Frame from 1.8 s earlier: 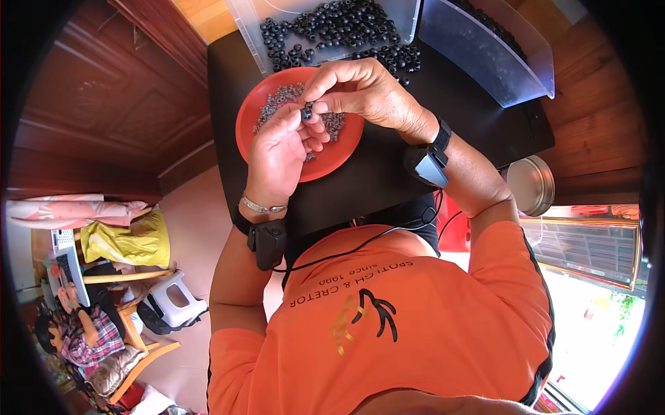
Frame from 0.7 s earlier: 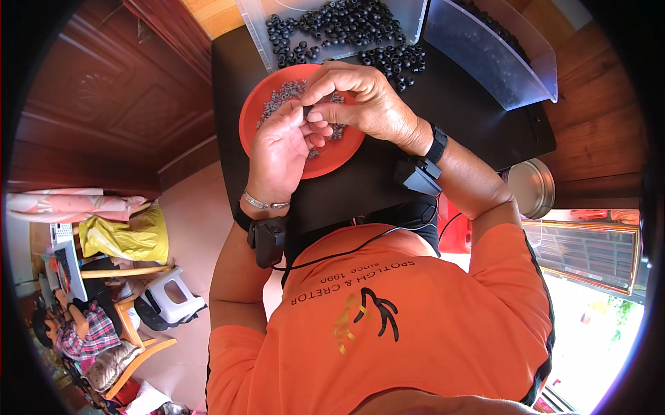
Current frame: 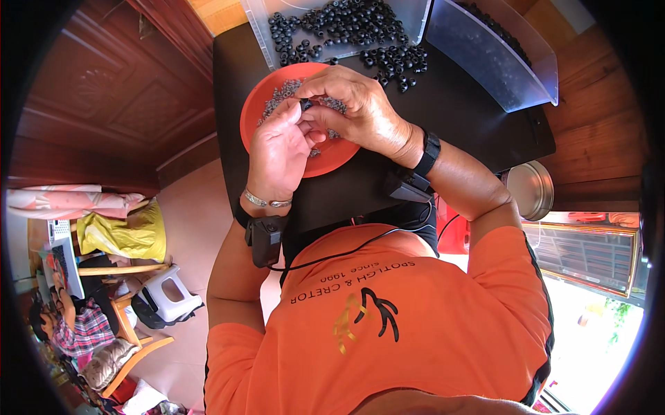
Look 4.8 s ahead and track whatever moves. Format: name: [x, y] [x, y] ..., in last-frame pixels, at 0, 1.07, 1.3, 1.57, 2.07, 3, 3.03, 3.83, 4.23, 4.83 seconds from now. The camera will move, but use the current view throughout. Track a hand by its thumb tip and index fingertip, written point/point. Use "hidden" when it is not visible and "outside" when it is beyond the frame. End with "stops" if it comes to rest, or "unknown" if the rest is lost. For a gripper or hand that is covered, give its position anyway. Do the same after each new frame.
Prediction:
small black plastic cord lock: hidden hidden hidden hidden hidden [319, 152] [317, 153] [322, 164] [312, 159] [313, 168]
left hand: [291, 103]/[306, 98] outside outside outside [311, 409]/[326, 398] [301, 153]/[320, 137] [300, 155]/[319, 140] [309, 167]/[323, 160] [295, 157]/[317, 148] [300, 166]/[318, 154]
right hand: [310, 117]/[303, 96] [482, 17]/[483, 10] [409, 43]/[409, 38] [380, 72]/[377, 66] [376, 72]/[371, 65] [326, 165]/[322, 147] [326, 165]/[322, 148] [330, 176]/[326, 162] [327, 165]/[320, 153] [326, 172]/[316, 161]

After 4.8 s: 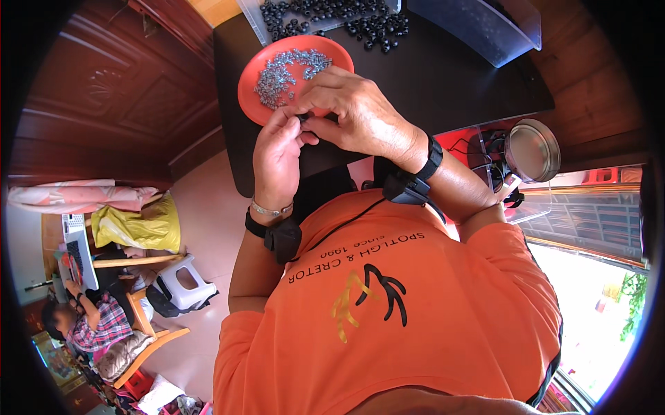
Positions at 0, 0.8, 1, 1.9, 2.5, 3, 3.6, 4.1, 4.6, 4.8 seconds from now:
small black plastic cord lock: [301, 118] [268, 131] [270, 131] [275, 128] [297, 122] [305, 122] [288, 121] [310, 108] [306, 113] [306, 117]
small black plastic plunger: hidden hidden hidden hidden hidden hidden hidden [339, 56] [317, 102] [319, 105]
left hand: [290, 119]/[306, 109] [258, 135]/[274, 130] [259, 136]/[276, 130] [265, 133]/[283, 127] [286, 124]/[302, 115] [293, 119]/[310, 111] [275, 123]/[293, 121] [295, 108]/[316, 107] [289, 116]/[310, 112] [290, 119]/[310, 116]
right hand: [313, 121]/[301, 109] [299, 80]/[290, 79] [320, 70]/[314, 69] [302, 95]/[296, 93] [304, 123]/[298, 116] [321, 119]/[313, 109] [396, 32]/[392, 31] [349, 54]/[338, 50] [325, 98]/[312, 95] [327, 105]/[316, 99]

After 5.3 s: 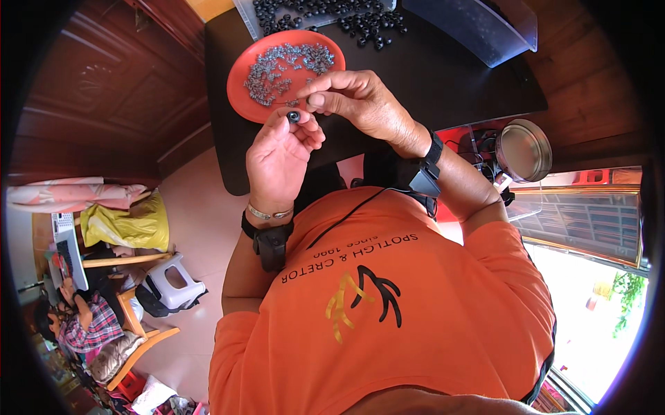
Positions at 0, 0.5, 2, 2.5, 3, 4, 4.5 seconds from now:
left hand: [277, 119]/[296, 115] [284, 115]/[305, 107] [289, 115]/[300, 108] [292, 110]/[305, 101] [270, 116]/[289, 112] [285, 113]/[309, 113] [299, 114]/[315, 116]
right hand: [314, 99]/[302, 95] [308, 102]/[294, 101] [314, 125]/[306, 102] [319, 121]/[310, 103] outside [353, 66]/[343, 59] [331, 114]/[311, 107]

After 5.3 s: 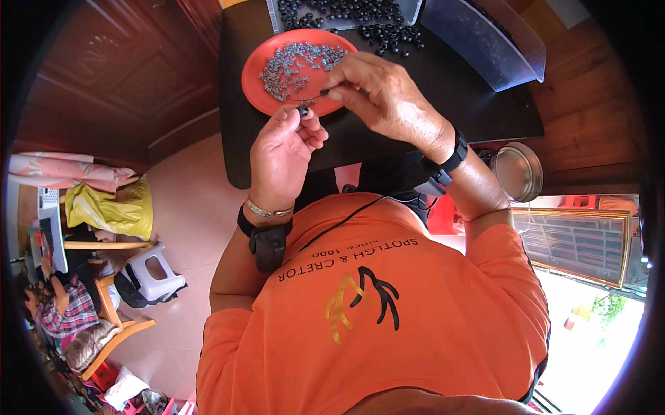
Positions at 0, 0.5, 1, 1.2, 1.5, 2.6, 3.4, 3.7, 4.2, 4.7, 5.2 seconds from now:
small black plastic cord lock: [303, 110] [277, 117] [284, 116] [288, 112] [299, 111] [275, 111] [300, 111] [305, 108] [308, 107] [312, 111] [313, 110]
left hand: [287, 110]/[303, 113] [264, 120]/[279, 118] [270, 120]/[288, 118] [274, 117]/[293, 115] [281, 112]/[300, 108] [261, 114]/[277, 112] [282, 110]/[303, 112] [289, 108]/[310, 110] [291, 108]/[312, 109] [294, 107]/[319, 109] [295, 108]/[319, 106]
right hand: [340, 91]/[336, 83] [317, 80]/[312, 77] [314, 77]/[309, 74] [308, 79]/[306, 74] [303, 102]/[298, 106] [322, 93]/[319, 92] [327, 97]/[315, 91] [327, 108]/[317, 102] [325, 96]/[313, 91] [320, 106]/[313, 101] [326, 124]/[311, 102]

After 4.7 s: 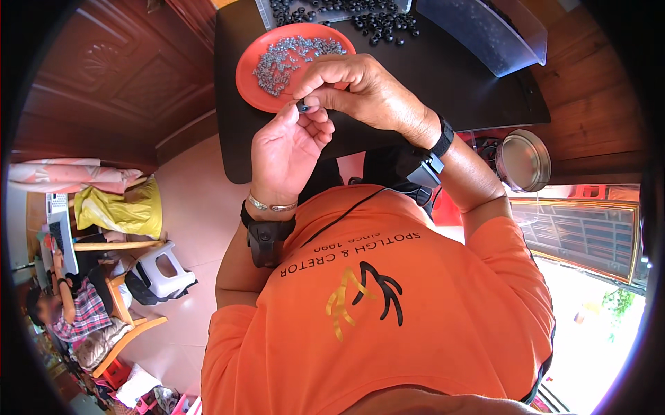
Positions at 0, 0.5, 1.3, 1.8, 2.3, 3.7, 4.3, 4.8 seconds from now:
left hand: [285, 103]/[310, 104] [285, 104]/[309, 100] [291, 110]/[313, 99] [296, 110]/[316, 96] [292, 110]/[317, 94] [445, 390]/[451, 358] [286, 278]/[316, 235] [255, 110]/[286, 96]
right hand: [308, 100]/[301, 96] [316, 118]/[299, 97] [314, 129]/[307, 101] [314, 127]/[310, 101] [311, 127]/[311, 105] outside [407, 28]/[407, 27] [391, 48]/[389, 36]

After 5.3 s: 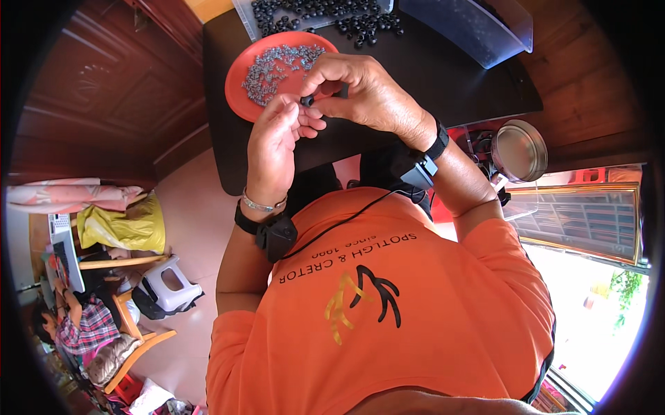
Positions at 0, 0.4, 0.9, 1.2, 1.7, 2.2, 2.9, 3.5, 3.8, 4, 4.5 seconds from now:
small black plastic cord lock: [308, 101] [296, 107] [296, 109] [297, 111] [294, 117] [290, 130] [281, 131] [282, 130] [283, 128] [282, 129] [288, 125]
left hand: [287, 105]/[307, 101] [282, 108]/[301, 107] [283, 113]/[298, 109] [283, 113]/[300, 108] [281, 119]/[300, 109] [277, 130]/[295, 121] [270, 133]/[286, 128] [270, 133]/[288, 128] [271, 132]/[288, 128] [270, 132]/[287, 128] [275, 127]/[292, 120]
right hand: [316, 107]/[308, 93] [304, 116]/[296, 101] [303, 122]/[297, 104] [304, 123]/[297, 106] [302, 126]/[285, 111] [300, 131]/[291, 120] [301, 59]/[287, 60] [298, 74]/[292, 70] [303, 93]/[300, 90] [300, 88]/[294, 85] [291, 123]/[283, 121]

